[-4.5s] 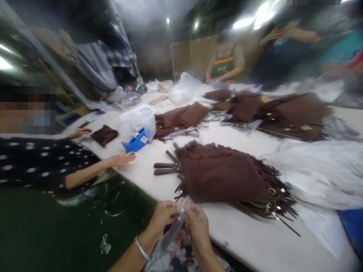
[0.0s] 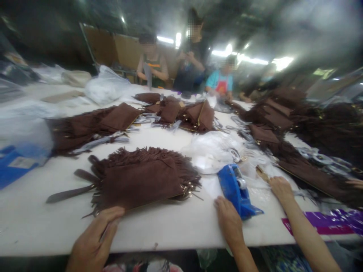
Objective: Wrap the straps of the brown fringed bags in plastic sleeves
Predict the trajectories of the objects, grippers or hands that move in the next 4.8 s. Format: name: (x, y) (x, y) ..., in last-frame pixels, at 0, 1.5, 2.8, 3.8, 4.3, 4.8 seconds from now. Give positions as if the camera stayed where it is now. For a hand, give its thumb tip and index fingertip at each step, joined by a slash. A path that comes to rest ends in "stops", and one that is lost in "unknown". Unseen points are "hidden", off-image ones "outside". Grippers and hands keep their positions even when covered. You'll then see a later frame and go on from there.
short clear plastic sleeve: hidden (203, 237) (117, 258) outside outside (77, 271)
left hand: (123, 226)/(129, 216) (201, 252)/(208, 217) (112, 260)/(110, 269) outside outside outside
right hand: (218, 205)/(216, 201) (215, 238)/(216, 239) (127, 246)/(131, 256) outside/(92, 261) outside/(88, 268) outside/(83, 268)

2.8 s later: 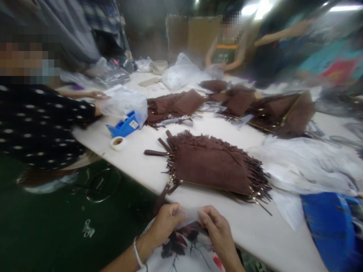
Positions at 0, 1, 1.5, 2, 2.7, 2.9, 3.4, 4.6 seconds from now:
short clear plastic sleeve: (191, 215) (170, 210) (168, 210) (168, 206) (163, 210) (162, 210) (156, 206) (167, 201)
left hand: (189, 215)/(184, 219) (169, 213)/(164, 214) (167, 212)/(163, 216) (167, 208)/(169, 211) (162, 211)/(158, 214) (160, 212)/(157, 213) (153, 209)/(151, 211) (164, 204)/(160, 205)
right hand: (201, 212)/(202, 221) (173, 211)/(173, 206) (169, 212)/(170, 209) (170, 209)/(169, 207) (168, 211)/(167, 214) (167, 210)/(166, 209) (173, 187)/(175, 191) (174, 189)/(176, 197)

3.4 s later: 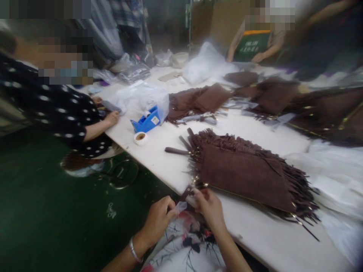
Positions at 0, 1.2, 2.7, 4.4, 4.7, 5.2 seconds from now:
brown fringed bag: (245, 172) (245, 172) (244, 172) (237, 168) (244, 174) (246, 172)
short clear plastic sleeve: (179, 208) (191, 205) (204, 195) (210, 195) (207, 199) (206, 197)
left hand: (176, 210)/(174, 212) (188, 207)/(184, 207) (200, 189)/(202, 183) (236, 176)/(235, 176) (213, 187)/(211, 185) (206, 186)/(204, 187)
right hand: (197, 190)/(199, 194) (199, 193)/(201, 201) (212, 191)/(208, 193) unknown

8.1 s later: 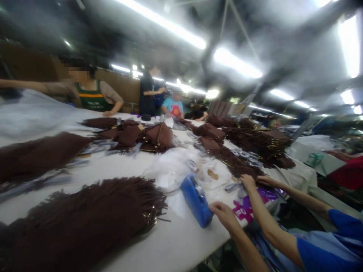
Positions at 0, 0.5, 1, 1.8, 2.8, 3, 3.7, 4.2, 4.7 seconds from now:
brown fringed bag: hidden hidden (84, 235) (77, 235) (82, 233) (86, 233) stops
right hand: (210, 205)/(211, 210) (216, 213)/(217, 222) unknown

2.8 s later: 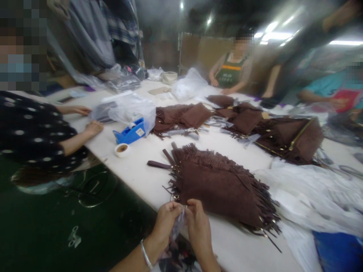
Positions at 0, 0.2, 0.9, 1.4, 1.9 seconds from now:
short clear plastic sleeve: (180, 220) (181, 222) (182, 221) (184, 231) (187, 235)
left hand: (184, 207)/(183, 211) (184, 209)/(183, 210) (185, 212)/(181, 211) (184, 214)/(179, 212) (185, 214)/(185, 220)
right hand: (189, 209)/(189, 205) (189, 209)/(191, 208) (183, 224)/(182, 215) (187, 222)/(184, 217) (190, 227)/(186, 218)

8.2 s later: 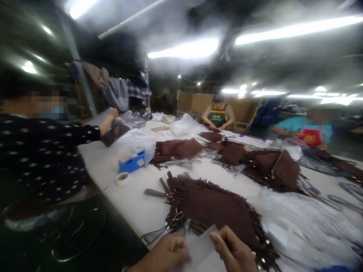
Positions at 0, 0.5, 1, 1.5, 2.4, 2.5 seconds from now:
long clear plastic sleeve: (201, 246) (160, 260) outside (135, 262) (124, 253) (124, 253)
left hand: (192, 254)/(186, 261) (134, 268)/outside outside (136, 253)/(134, 265) (122, 248)/(119, 260) (121, 248)/(119, 260)

